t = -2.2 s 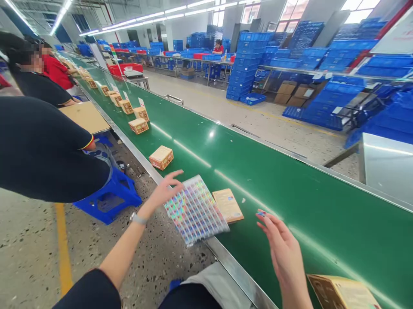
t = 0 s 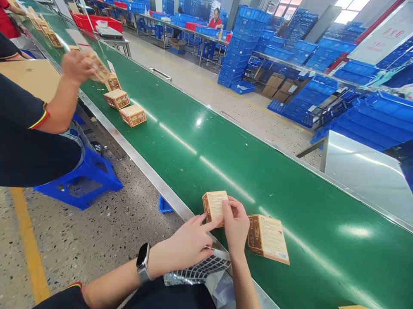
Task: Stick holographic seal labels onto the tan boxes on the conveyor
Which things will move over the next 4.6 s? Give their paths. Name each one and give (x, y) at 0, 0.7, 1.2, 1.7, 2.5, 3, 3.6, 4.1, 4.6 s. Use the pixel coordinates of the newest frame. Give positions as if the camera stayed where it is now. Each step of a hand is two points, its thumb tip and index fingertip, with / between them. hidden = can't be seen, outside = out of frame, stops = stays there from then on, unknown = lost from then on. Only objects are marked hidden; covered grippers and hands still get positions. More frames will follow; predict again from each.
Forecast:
holographic label sheet: (199, 270) (211, 271) outside outside outside outside outside outside outside
tan box: (216, 208) (233, 218) (244, 226) (257, 233) outside stops
holographic seal label: (225, 202) hidden hidden hidden hidden hidden (316, 282) stops
left hand: (212, 253)/(207, 259) (221, 257)/(216, 258) (234, 274)/(233, 270) (249, 228)/(258, 216) outside/(254, 302) (252, 298)/(244, 302) (258, 293)/(253, 302) (257, 308)/outside (255, 302)/outside
right hand: (225, 201)/(224, 203) (258, 223)/(256, 219) outside/(242, 306) outside outside outside outside/(271, 303) outside (259, 303)/outside

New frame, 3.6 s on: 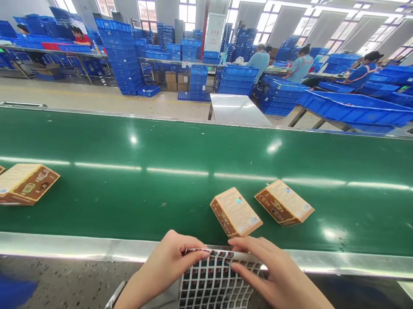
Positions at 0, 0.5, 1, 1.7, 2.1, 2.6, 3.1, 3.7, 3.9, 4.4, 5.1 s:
holographic label sheet: (216, 280) (211, 295) (209, 293) (206, 289) (207, 291) (206, 281) (199, 276) (191, 282) (181, 266) (181, 254) (202, 257)
tan box: (27, 184) (27, 184) (27, 184) (27, 184) (27, 184) (27, 184) (27, 184) (27, 184) (27, 184) (146, 195) (169, 194)
holographic seal label: hidden hidden hidden hidden hidden hidden hidden hidden (208, 203) (166, 170) (181, 184)
left hand: (209, 254)/(213, 265) (212, 268)/(212, 280) (209, 264)/(210, 284) (205, 267)/(204, 286) (208, 277)/(209, 275) (204, 257)/(197, 279) (199, 252)/(195, 277) (192, 247)/(195, 265) (167, 242)/(173, 248) (175, 237)/(180, 236) (197, 246)/(203, 244)
right hand: (231, 262)/(225, 249) (216, 266)/(214, 281) (215, 261)/(214, 272) (214, 267)/(213, 272) (213, 269)/(215, 278) (220, 255)/(215, 253) unknown

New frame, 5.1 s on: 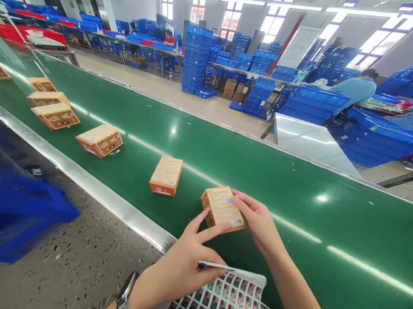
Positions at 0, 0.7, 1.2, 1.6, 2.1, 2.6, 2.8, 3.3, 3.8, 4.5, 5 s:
holographic label sheet: (223, 290) (252, 307) outside (227, 305) (205, 282) (219, 296) (225, 299) (240, 303) (224, 295) (190, 268) (210, 281)
tan box: (223, 209) (242, 220) (403, 308) stops
tan box: (166, 175) (166, 175) (166, 175) (166, 175) (221, 205) (238, 214) (244, 218) (265, 230) (328, 275) stops
tan box: (99, 140) (99, 140) (99, 140) (99, 140) (99, 140) (99, 140) (99, 140) (99, 140) (99, 140) (190, 196) (201, 205)
holographic seal label: (230, 200) hidden hidden hidden hidden (362, 266) (362, 266) (362, 266) hidden hidden hidden
holographic seal label: hidden hidden hidden hidden (236, 192) (246, 204) (250, 208) (263, 215) hidden hidden hidden
holographic seal label: hidden hidden hidden hidden hidden hidden hidden hidden hidden (204, 179) (210, 192)
left hand: (220, 273)/(228, 275) (239, 289)/(249, 293) (232, 263)/(227, 285) (227, 262)/(229, 262) (205, 251)/(211, 257) (222, 265)/(232, 272) (228, 270)/(239, 279) (239, 267)/(247, 275) (225, 248)/(220, 268) (182, 231)/(182, 242) (200, 252)/(201, 265)
right hand: (231, 196)/(230, 203) (251, 201)/(256, 197) (257, 275)/(244, 264) (253, 272)/(238, 268) (240, 194)/(235, 193) (247, 200)/(246, 210) (251, 204)/(251, 212) (277, 209)/(279, 209) (245, 255)/(230, 253) (205, 180)/(204, 180) (209, 189)/(210, 195)

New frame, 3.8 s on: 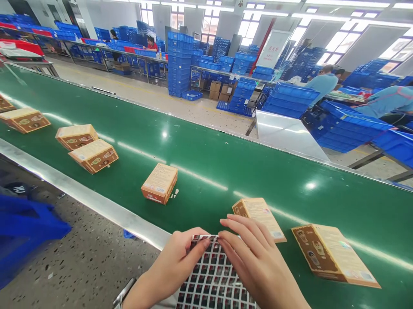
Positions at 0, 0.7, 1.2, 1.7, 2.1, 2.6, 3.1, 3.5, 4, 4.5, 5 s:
holographic label sheet: (213, 276) (184, 261) (203, 269) (218, 274) (213, 272) (202, 279) (162, 248) (191, 265) (208, 268) (213, 269) (198, 271)
tan box: (159, 183) (178, 192) (188, 198) (200, 203) (251, 229) stops
tan box: (94, 156) (94, 156) (94, 156) (94, 156) (94, 156) (94, 156) (94, 156) (167, 196) (183, 201) (315, 258) (315, 258)
holographic seal label: hidden (192, 178) (198, 189) hidden hidden hidden (252, 212) (252, 212) hidden hidden hidden
holographic seal label: hidden hidden hidden hidden hidden hidden (215, 210) (190, 181) (198, 189) (210, 194) hidden
left hand: (212, 236)/(210, 256) (174, 228)/(176, 238) (192, 245)/(194, 257) (204, 254)/(207, 267) (201, 244)/(202, 260) (204, 249)/(208, 267) (142, 206)/(149, 218) (177, 236)/(179, 254) (192, 248)/(194, 265) (193, 247)/(189, 265) (189, 235)/(186, 255)
right hand: (229, 239)/(216, 239) (192, 178)/(193, 179) (196, 186)/(199, 192) (208, 187)/(215, 188) (223, 224)/(219, 222) (220, 250)/(203, 251) (218, 213)/(214, 211) (191, 182)/(191, 187) (195, 186)/(199, 193) (218, 190)/(219, 189) (203, 238)/(196, 228)

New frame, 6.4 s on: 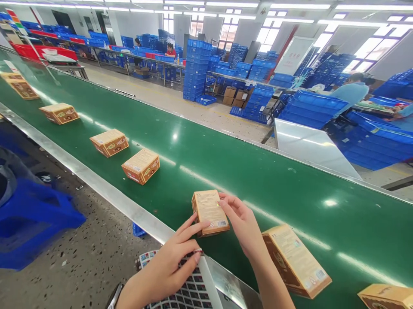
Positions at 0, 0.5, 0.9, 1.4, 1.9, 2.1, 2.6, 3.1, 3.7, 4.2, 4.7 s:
holographic label sheet: (184, 283) (195, 290) (200, 292) (218, 297) (204, 290) (202, 274) (190, 274) (197, 284) (209, 279) (213, 272) (217, 264)
tan box: (210, 212) (220, 219) (228, 224) (326, 272) stops
tan box: (141, 166) (141, 166) (141, 166) (141, 166) (141, 166) (141, 166) (197, 195) (210, 202) (218, 206) (218, 196) (218, 196)
holographic seal label: (219, 202) (232, 209) (287, 239) (287, 239) (287, 239) (287, 239) hidden hidden hidden hidden hidden
holographic seal label: hidden hidden hidden hidden hidden (213, 203) (208, 181) (218, 192) (227, 192) (227, 192) hidden
left hand: (199, 253)/(201, 269) (211, 266)/(215, 284) (220, 274)/(222, 291) (218, 259)/(212, 275) (216, 257)/(206, 266) (193, 240)/(189, 248) (189, 238)/(185, 249) (199, 252)/(193, 261) (206, 255)/(205, 264) unknown
right hand: (221, 198)/(222, 207) (231, 205)/(230, 214) (247, 203)/(251, 202) (223, 254)/(216, 247) (219, 249)/(210, 256) (218, 212)/(215, 207) (207, 179)/(207, 184) (216, 189)/(215, 194) (236, 191)/(240, 191) unknown

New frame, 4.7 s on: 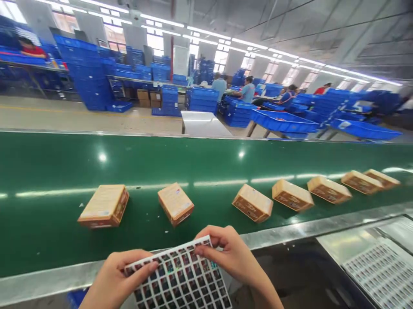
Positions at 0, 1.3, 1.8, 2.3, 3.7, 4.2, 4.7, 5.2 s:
holographic label sheet: (179, 278) outside outside outside hidden hidden outside outside
tan box: (104, 206) (104, 206) (104, 206) (86, 209) (5, 206) stops
left hand: (151, 265)/(149, 272) (61, 271)/(62, 282) (9, 272)/(6, 284) (23, 256)/(18, 264) unknown
right hand: (189, 246)/(191, 252) (67, 260)/(63, 256) (41, 231)/(43, 232) (27, 195)/(50, 199) outside unknown

